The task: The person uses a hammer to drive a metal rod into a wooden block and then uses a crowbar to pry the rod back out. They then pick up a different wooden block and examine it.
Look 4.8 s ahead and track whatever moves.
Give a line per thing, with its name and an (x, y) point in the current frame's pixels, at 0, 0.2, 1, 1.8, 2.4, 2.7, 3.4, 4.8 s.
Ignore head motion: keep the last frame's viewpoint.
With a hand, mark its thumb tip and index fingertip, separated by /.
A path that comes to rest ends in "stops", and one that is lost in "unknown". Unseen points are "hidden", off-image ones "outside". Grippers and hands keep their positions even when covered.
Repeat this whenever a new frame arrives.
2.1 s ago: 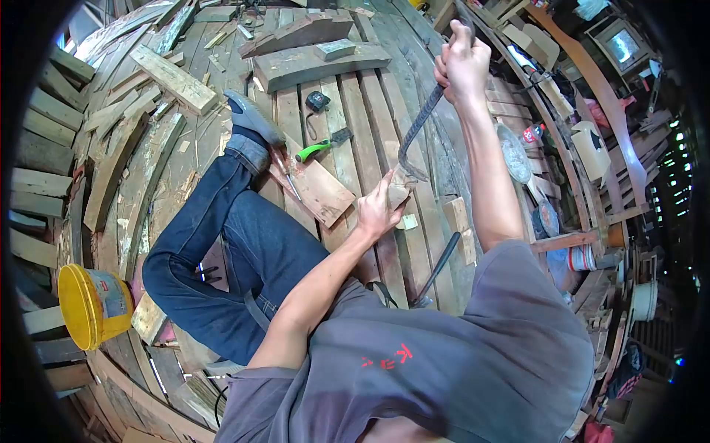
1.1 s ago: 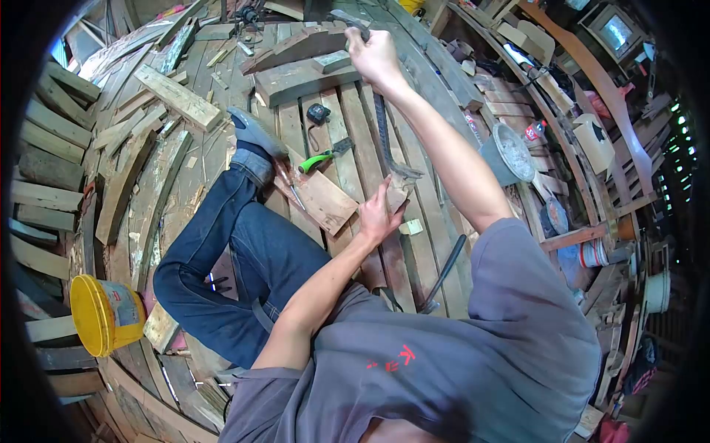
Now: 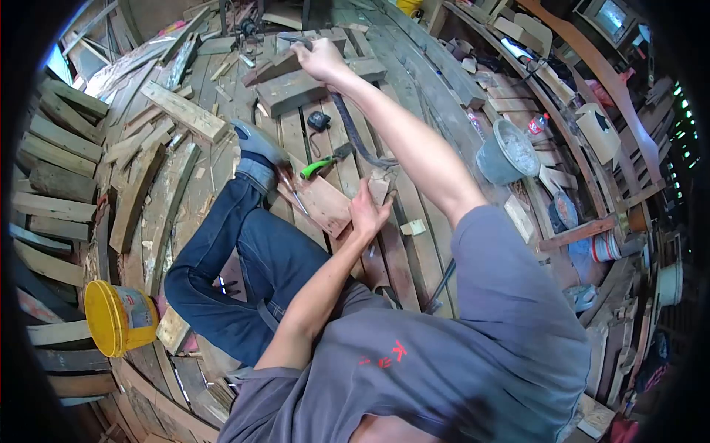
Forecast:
steel rebar crowbar: (342, 109) (357, 95) (464, 129) (477, 132) (463, 133) (453, 146) (467, 169) (454, 158)
reddish-brown wooden block: (379, 188) (397, 201) (394, 186) (394, 195) (382, 219) (397, 240) (388, 228) (390, 223)
left hand: (394, 198)/(374, 179) (407, 206)/(388, 186) (403, 197)/(385, 178) (400, 207)/(382, 179) (376, 182)/(391, 178) (413, 201)/(407, 216) (386, 188)/(376, 206) (378, 189)/(380, 194)
right hand: (293, 53)/(306, 69) (348, 25)/(357, 53) (533, 103)/(514, 123) (551, 98)/(530, 119) (523, 69)/(507, 98) (492, 74)/(484, 109) (557, 135)/(529, 153) (544, 101)/(518, 130)

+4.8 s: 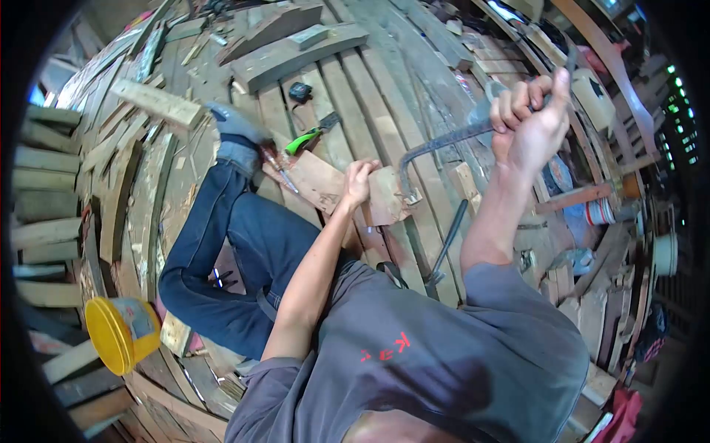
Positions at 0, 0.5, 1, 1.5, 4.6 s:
steel rebar crowbar: (468, 132) (482, 146) (471, 145) (476, 144) (413, 150)
left hand: (372, 161)/(374, 166) (366, 157)/(368, 161) (356, 155)/(361, 152) (357, 154)/(362, 151) (195, 364)/(195, 367)
right hand: (570, 76)/(540, 103) (602, 127)/(566, 144) (595, 132)/(551, 143) (592, 127)/(552, 140) (568, 88)/(530, 120)

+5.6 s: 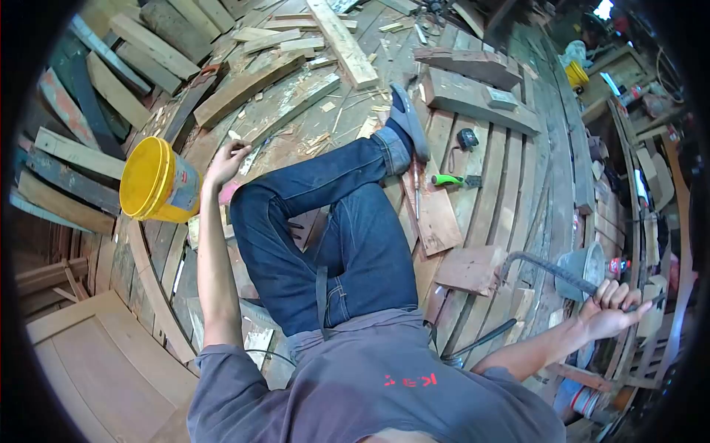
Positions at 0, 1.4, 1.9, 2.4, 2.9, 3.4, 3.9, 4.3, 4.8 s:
steel rebar crowbar: (568, 276) (568, 279) (577, 272) (577, 272) (587, 280) (588, 284) (589, 294) (589, 299) (591, 308)
pale yellow rough wooden block: (369, 126) (370, 132) (368, 139) (360, 105) (503, 222) (509, 239) (507, 249) (506, 250) (511, 259)
left hand: (250, 148)/(248, 148) (377, 158)/(357, 131) (374, 156)/(356, 130) (359, 113)/(351, 116) (470, 234)/(499, 193) (475, 248)/(514, 214) (475, 262)/(513, 222) (478, 265)/(510, 224) (484, 293)/(516, 232)
right hand: (650, 302)/(626, 306) (647, 297)/(627, 305) (653, 292)/(629, 292) (652, 293)/(627, 294) (651, 297)/(626, 298) (649, 301)/(625, 303) (648, 316)/(621, 316) (647, 321)/(619, 321) (645, 328)/(618, 327)

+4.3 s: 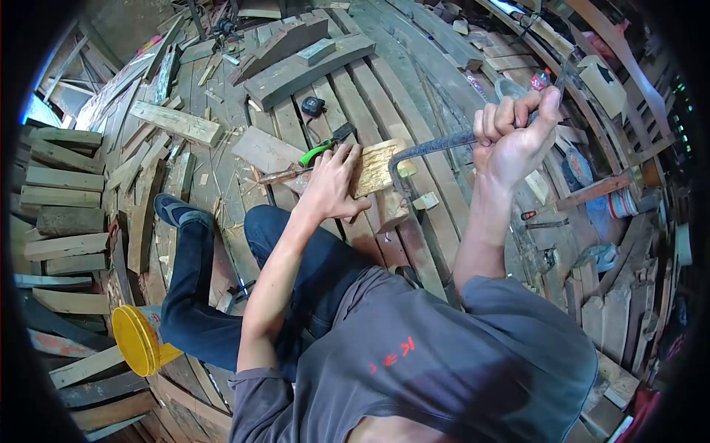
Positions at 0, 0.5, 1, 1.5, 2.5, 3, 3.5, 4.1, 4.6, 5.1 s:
steel rebar crowbar: (457, 140) (466, 145) (461, 144) (466, 161) (450, 138) (464, 146) (435, 111) (426, 110) (452, 126) (467, 141)
pale yellow rough wooden block: (377, 167) (387, 170) (388, 168) (390, 168) (393, 165) (392, 158) (384, 167) (371, 170) (381, 167) (374, 169)
left hand: (363, 200)/(357, 145) (389, 218)/(369, 146) (394, 224)/(373, 140) (375, 195)/(374, 138) (388, 210)/(396, 138) (391, 205)/(391, 132) (388, 211)/(388, 140) (382, 196)/(380, 146) (383, 210)/(375, 143) (378, 212)/(361, 147)
right hand: (560, 92)/(525, 125) (566, 100)/(530, 132) (555, 94)/(519, 128) (570, 136)/(528, 159) (553, 78)/(518, 114) (570, 127)/(528, 138) (496, 19)/(478, 67) (488, 12)/(473, 55) (556, 66)/(524, 99) (579, 113)/(543, 130)

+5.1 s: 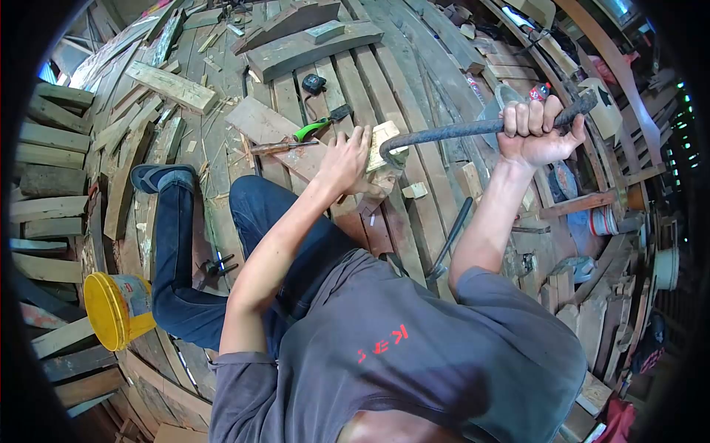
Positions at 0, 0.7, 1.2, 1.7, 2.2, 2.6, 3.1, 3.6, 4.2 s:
steel rebar crowbar: (477, 127) (482, 128) (484, 139) (487, 158) (478, 156) (487, 158) (496, 149) (491, 146) (489, 155)
reddish-brown wooden block: (375, 190) (368, 185) (372, 176) (382, 179) (382, 178) (383, 178) (383, 182) stops
pale yellow rough wooden block: (375, 147) (359, 140) (372, 133) (382, 138) (389, 135) (396, 140) (399, 146) (394, 142) (395, 142)
left hand: (373, 192)/(365, 124) (364, 186)/(350, 116) (355, 181)/(374, 108) (363, 182)/(386, 114) (365, 182)/(400, 113) (370, 188)/(402, 119) (375, 186)/(409, 123) (368, 180)/(402, 121) (370, 182)/(402, 119)
right hand: (585, 118)/(550, 128) (594, 143)/(560, 139) (579, 150)/(549, 149) (571, 169)/(545, 171) (556, 161)/(532, 166) (568, 168)/(544, 170) (589, 176)/(562, 171) (585, 163)/(553, 165) (584, 177)/(542, 178)

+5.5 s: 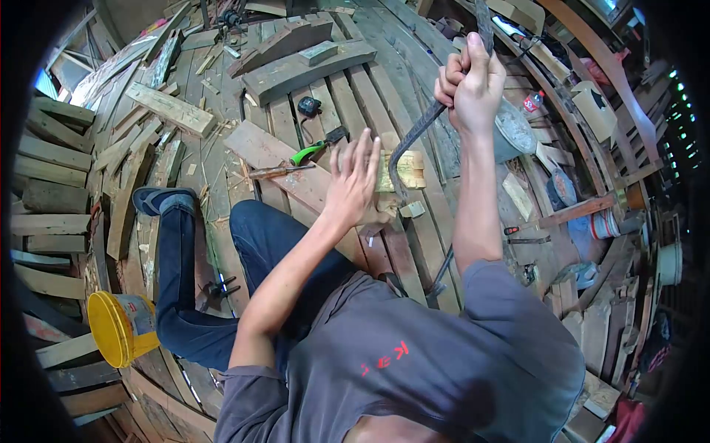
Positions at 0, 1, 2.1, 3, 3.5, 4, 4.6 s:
steel rebar crowbar: (435, 111) (443, 124) (477, 160) (489, 162) (475, 136) (416, 100) (439, 115)
reddish-brown wooden block: (383, 209) (385, 208) (394, 208) (399, 209) (407, 214) (400, 208) (401, 205)
left hand: (380, 203)/(373, 139) (390, 224)/(390, 174) (398, 220)/(409, 201) (402, 225)/(414, 197) (409, 226)/(416, 196) (403, 223)/(410, 190) (406, 221)/(411, 183)
right hand: (477, 35)/(468, 70) (519, 62)/(497, 88) (591, 164)/(545, 161) (596, 164)/(556, 165) (563, 88)/(532, 109) (454, 15)/(446, 50) (526, 63)/(486, 88)

